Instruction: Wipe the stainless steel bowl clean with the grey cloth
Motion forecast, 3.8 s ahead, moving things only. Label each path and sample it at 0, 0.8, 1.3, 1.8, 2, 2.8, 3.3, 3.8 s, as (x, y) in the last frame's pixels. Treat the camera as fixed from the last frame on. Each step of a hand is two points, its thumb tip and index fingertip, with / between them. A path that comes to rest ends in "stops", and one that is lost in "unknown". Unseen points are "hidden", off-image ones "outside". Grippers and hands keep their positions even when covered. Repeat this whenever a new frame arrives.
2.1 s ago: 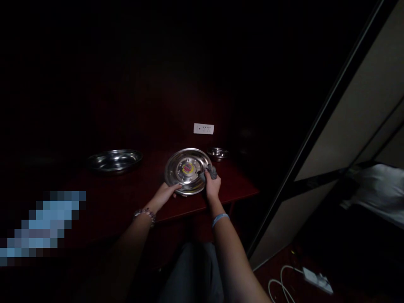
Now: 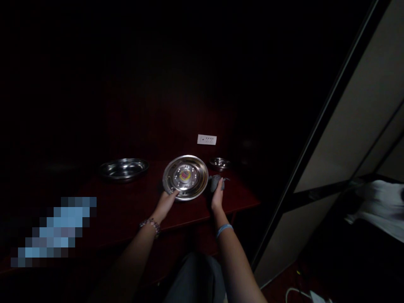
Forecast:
grey cloth: (215, 183) (208, 185) (216, 182) (213, 181) (211, 181) (211, 182) (211, 181) (206, 185)
right hand: (222, 180)/(213, 178) (211, 180)/(203, 190) (223, 180)/(215, 179) (208, 180)/(207, 178) (206, 182)/(206, 181) (206, 182)/(205, 183) (207, 182)/(206, 182) (200, 186)/(206, 183)

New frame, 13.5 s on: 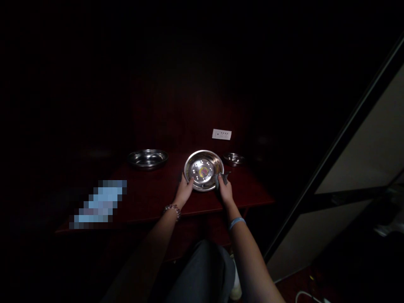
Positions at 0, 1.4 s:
right hand: (219, 176)/(216, 176) (229, 174)/(225, 173)

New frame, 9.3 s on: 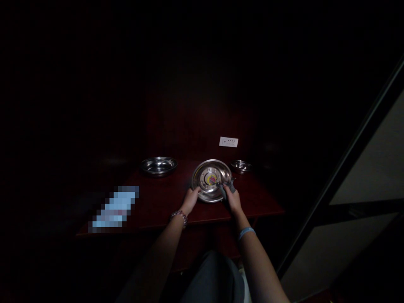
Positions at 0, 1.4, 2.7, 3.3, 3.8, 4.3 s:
left hand: (201, 188)/(203, 188) (201, 188)/(203, 188) (197, 186)/(197, 185) (196, 185)/(196, 185) (206, 188)/(207, 186) (204, 189)/(206, 189)

